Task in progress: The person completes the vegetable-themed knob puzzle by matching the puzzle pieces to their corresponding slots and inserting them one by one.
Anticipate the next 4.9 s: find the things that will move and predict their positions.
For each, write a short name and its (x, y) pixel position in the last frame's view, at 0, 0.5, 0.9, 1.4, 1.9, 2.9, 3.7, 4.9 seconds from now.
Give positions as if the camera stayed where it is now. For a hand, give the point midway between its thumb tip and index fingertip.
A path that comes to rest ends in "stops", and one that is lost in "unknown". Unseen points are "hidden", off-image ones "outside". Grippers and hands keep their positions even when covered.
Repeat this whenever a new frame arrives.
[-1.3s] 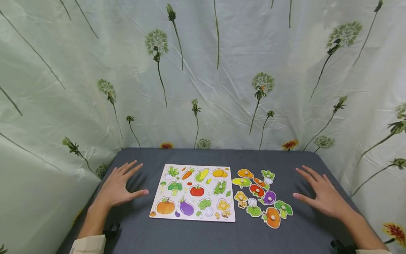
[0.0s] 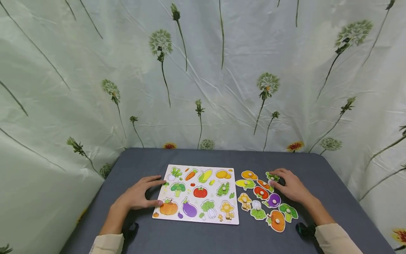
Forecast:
white radish puzzle piece: (271, 179) (271, 179) (271, 176) (246, 173) (215, 174) (183, 173) (175, 174) (174, 174)
right hand: (269, 179) (271, 180) (271, 177) (246, 175) (214, 174) (180, 174) (174, 176) (172, 176)

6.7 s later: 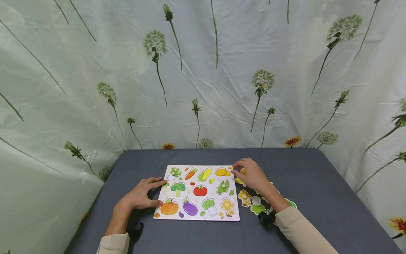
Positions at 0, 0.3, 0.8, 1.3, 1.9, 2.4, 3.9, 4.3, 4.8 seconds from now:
carrot puzzle piece: (264, 181) (264, 181) (264, 181) (264, 181) (264, 179) (262, 174) (227, 168) (220, 168) (210, 168)
right hand: (230, 172) (245, 175) (259, 181) (263, 183) (263, 180) (261, 176) (227, 169) (218, 168) (209, 170)

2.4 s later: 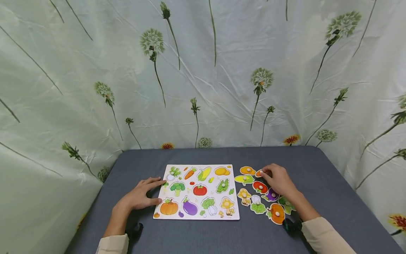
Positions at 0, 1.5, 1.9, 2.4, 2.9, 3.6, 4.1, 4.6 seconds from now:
carrot puzzle piece: (262, 173) (227, 167) (219, 167) (210, 167) (201, 169) (188, 171) stops
right hand: (260, 175) (226, 168) (218, 168) (208, 169) (199, 171) (186, 173) stops

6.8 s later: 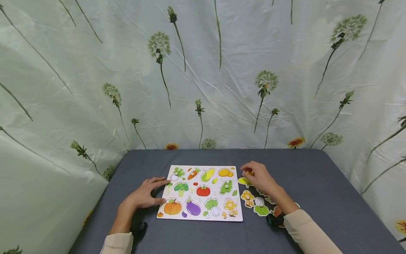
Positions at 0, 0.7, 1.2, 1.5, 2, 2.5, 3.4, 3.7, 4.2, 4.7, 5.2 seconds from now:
corn puzzle piece: (246, 181) (246, 181) (246, 181) (246, 180) (246, 174) (239, 172) (219, 170) (213, 171) (207, 175) stops
right hand: (240, 174) (246, 181) (246, 181) (247, 180) (245, 176) (238, 174) (219, 171) (213, 173) (208, 175) stops

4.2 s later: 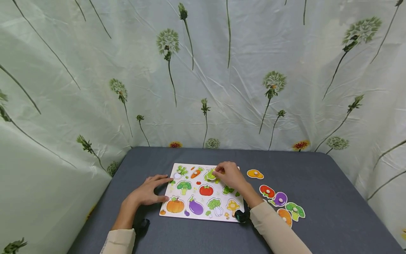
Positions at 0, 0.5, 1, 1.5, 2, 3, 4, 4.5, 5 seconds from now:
right hand: (211, 175) (209, 176) (209, 176) (209, 176) (213, 173) (240, 169) (255, 175) stops

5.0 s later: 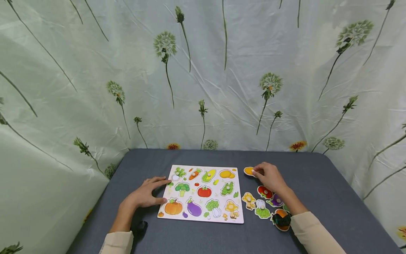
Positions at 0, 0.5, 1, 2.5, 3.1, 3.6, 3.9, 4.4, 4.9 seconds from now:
potato puzzle piece: (252, 171) (245, 170) (235, 169) (227, 174) stops
right hand: (252, 173) (245, 172) (234, 171) (226, 175) (226, 175) (233, 173) (243, 174) (256, 179) (272, 188)

